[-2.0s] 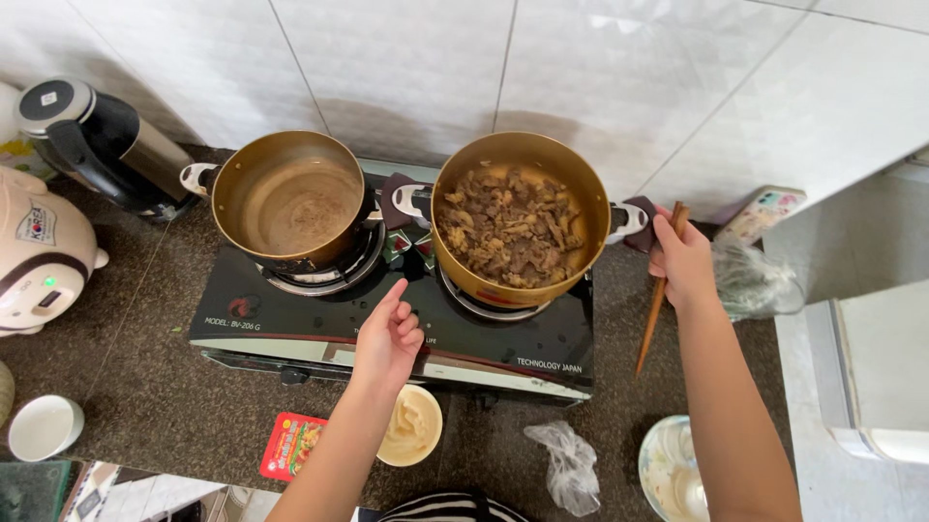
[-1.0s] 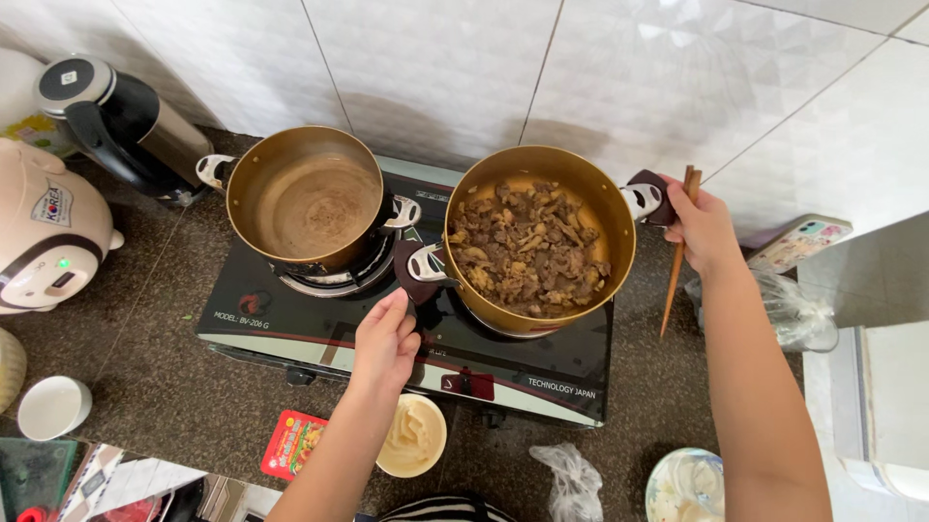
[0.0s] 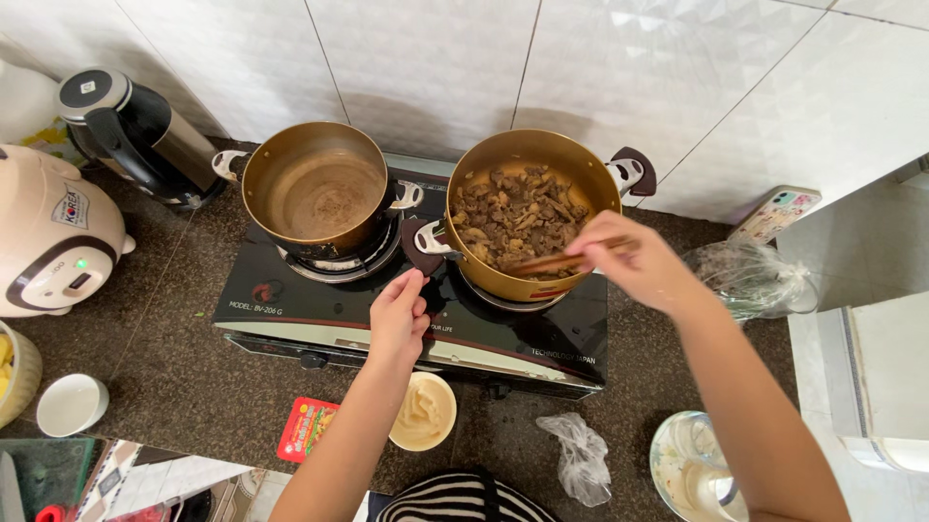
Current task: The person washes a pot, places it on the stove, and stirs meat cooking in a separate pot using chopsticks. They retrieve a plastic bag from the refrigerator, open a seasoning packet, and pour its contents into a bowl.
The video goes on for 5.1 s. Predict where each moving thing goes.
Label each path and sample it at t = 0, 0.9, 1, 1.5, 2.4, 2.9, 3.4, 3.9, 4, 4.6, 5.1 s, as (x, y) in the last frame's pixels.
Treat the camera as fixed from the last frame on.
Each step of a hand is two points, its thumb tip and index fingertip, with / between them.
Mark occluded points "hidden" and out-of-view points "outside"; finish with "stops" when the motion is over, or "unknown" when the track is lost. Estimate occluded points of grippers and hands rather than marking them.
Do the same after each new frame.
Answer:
pair of wooden chopsticks: (573, 257) (586, 233) (599, 241) (590, 220) (580, 216) (579, 251) (562, 192) (549, 236) (588, 241) (582, 193) (574, 227)
right hand: (586, 252)/(571, 255) (622, 216)/(610, 217) (619, 222)/(608, 228) (606, 210)/(598, 202) (591, 218)/(582, 208) (595, 235)/(583, 238) (581, 206)/(571, 193) (585, 224)/(575, 226) (608, 209)/(594, 221) (605, 209)/(599, 193) (598, 204)/(589, 206)

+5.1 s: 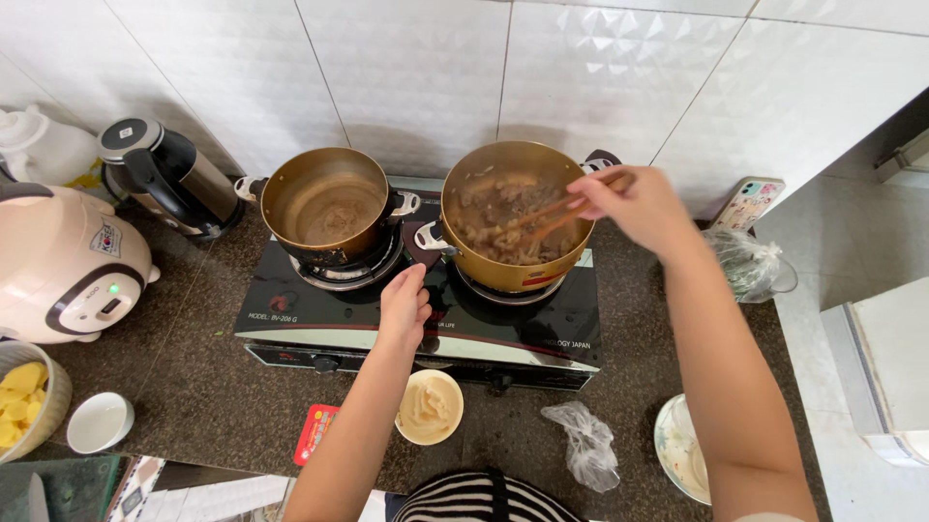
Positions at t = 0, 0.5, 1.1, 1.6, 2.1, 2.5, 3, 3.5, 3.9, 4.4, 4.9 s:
pair of wooden chopsticks: (563, 210) (518, 188) (579, 195) (573, 183) (578, 231) (575, 197) (581, 230) (543, 186) (560, 198) (540, 234) (548, 203)
right hand: (581, 187)/(573, 192) (529, 185)/(520, 181) (604, 168)/(596, 173) (590, 172)/(583, 170) (587, 200)/(578, 215) (586, 192)/(584, 188) (585, 205)/(576, 215) (562, 179)/(551, 171) (575, 202)/(567, 200) (553, 219)/(544, 222) (547, 201)/(542, 199)

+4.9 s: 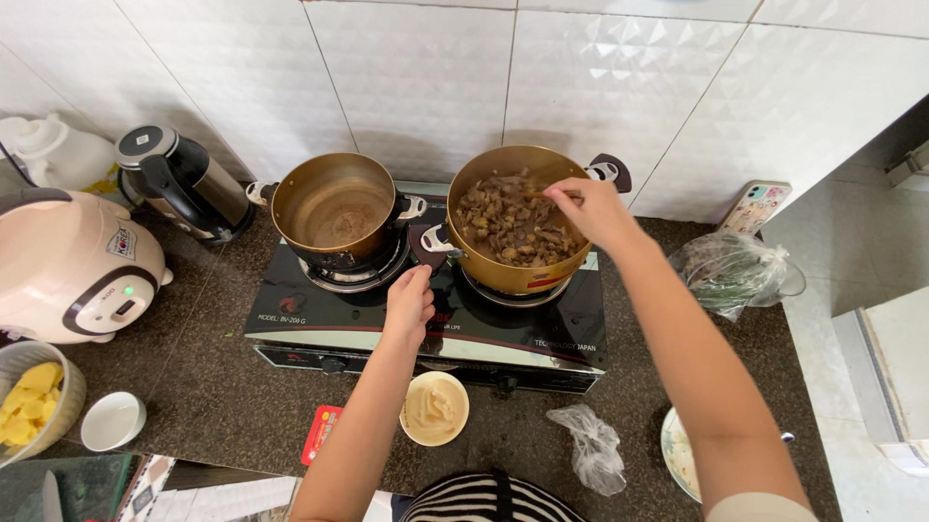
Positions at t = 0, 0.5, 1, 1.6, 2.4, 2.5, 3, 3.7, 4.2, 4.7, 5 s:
pair of wooden chopsticks: (549, 197) (585, 209) (626, 294) (579, 343) (556, 311) (556, 311) hidden hidden hidden hidden hidden
left hand: (426, 269)/(430, 269) (423, 271)/(426, 270) (417, 310)/(425, 303) (382, 368)/(391, 361) (456, 494)/(468, 494) outside outside unknown
right hand: (548, 197)/(544, 195) (608, 199)/(601, 198) (611, 335)/(616, 312) (543, 376)/(565, 344) outside outside outside outside outside outside outside

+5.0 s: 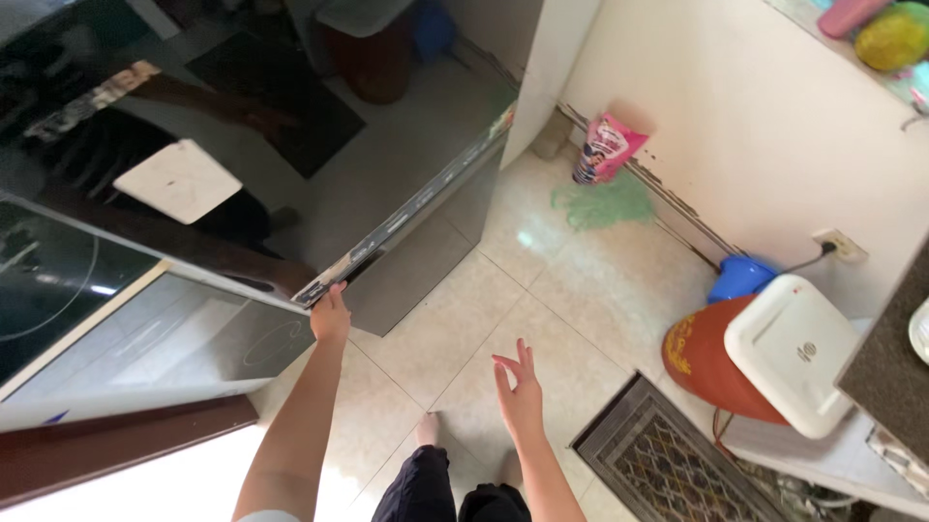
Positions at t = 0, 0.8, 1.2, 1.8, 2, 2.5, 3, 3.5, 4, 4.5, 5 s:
black lower refrigerator door: (421, 258) (477, 235) (538, 218) (562, 211) (558, 200) (531, 162) (531, 162) (531, 162) (531, 162) (551, 218) (499, 308)
small knotted white plastic bag: hidden hidden hidden hidden hidden (487, 188) (487, 188) (489, 165) (486, 201) (512, 264) (577, 388)
left hand: (335, 283)/(345, 282) (464, 350)/(474, 350) (434, 340)/(444, 339) (420, 310)/(430, 312) (419, 288)/(428, 291) (447, 256)/(452, 258) (466, 216)/(459, 197) (500, 181)/(491, 166) (474, 207)/(469, 194) (498, 249)/(512, 238) (554, 379)/(575, 361)
right hand: (497, 364)/(492, 357) (485, 370)/(488, 352) (550, 337)/(579, 314) (614, 293)/(653, 274) (614, 278)/(659, 260) (525, 243)/(552, 222) (552, 202)/(567, 183) (554, 196)/(572, 175) (566, 204)/(582, 183) (541, 284)/(564, 269) (532, 440)/(538, 428)

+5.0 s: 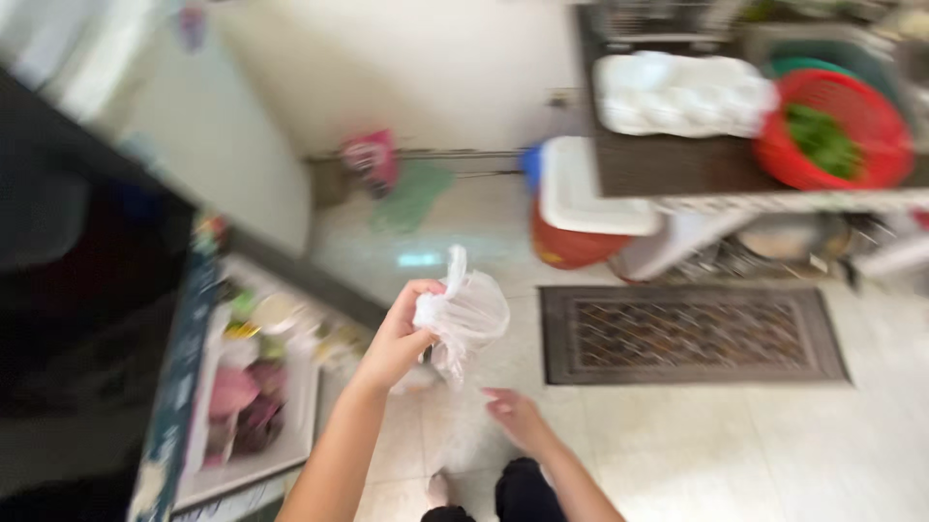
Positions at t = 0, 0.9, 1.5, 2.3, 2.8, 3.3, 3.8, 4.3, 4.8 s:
small knotted white plastic bag: (464, 316) outside outside outside outside stops
left hand: (441, 332)/(443, 294) (884, 436)/(916, 417) outside outside outside outside outside outside outside
right hand: (490, 410)/(486, 393) (887, 499)/outside outside outside outside outside outside outside outside

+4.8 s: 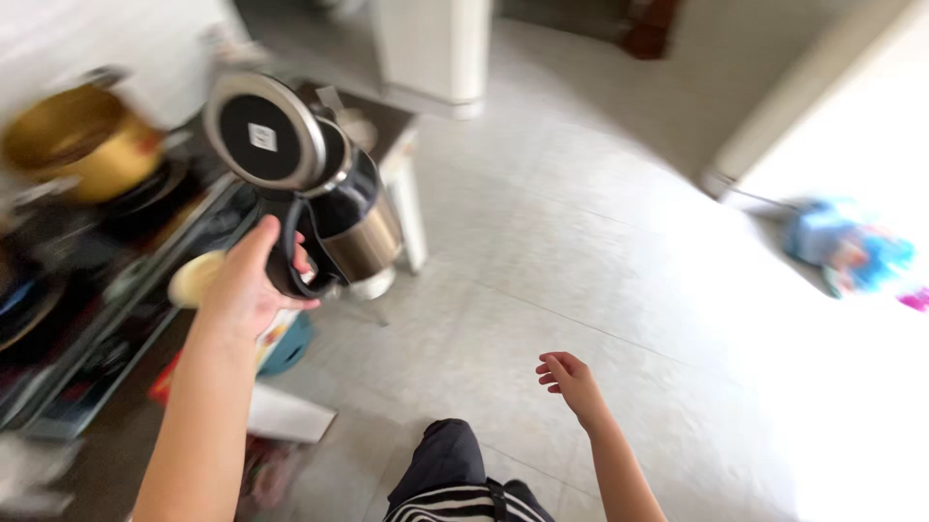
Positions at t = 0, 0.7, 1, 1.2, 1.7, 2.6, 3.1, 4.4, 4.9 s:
black and steel electric kettle: (316, 196) outside outside hidden hidden hidden hidden hidden hidden
left hand: (269, 219)/(297, 235) outside outside outside unknown
right hand: (550, 358)/(541, 359) outside outside outside unknown

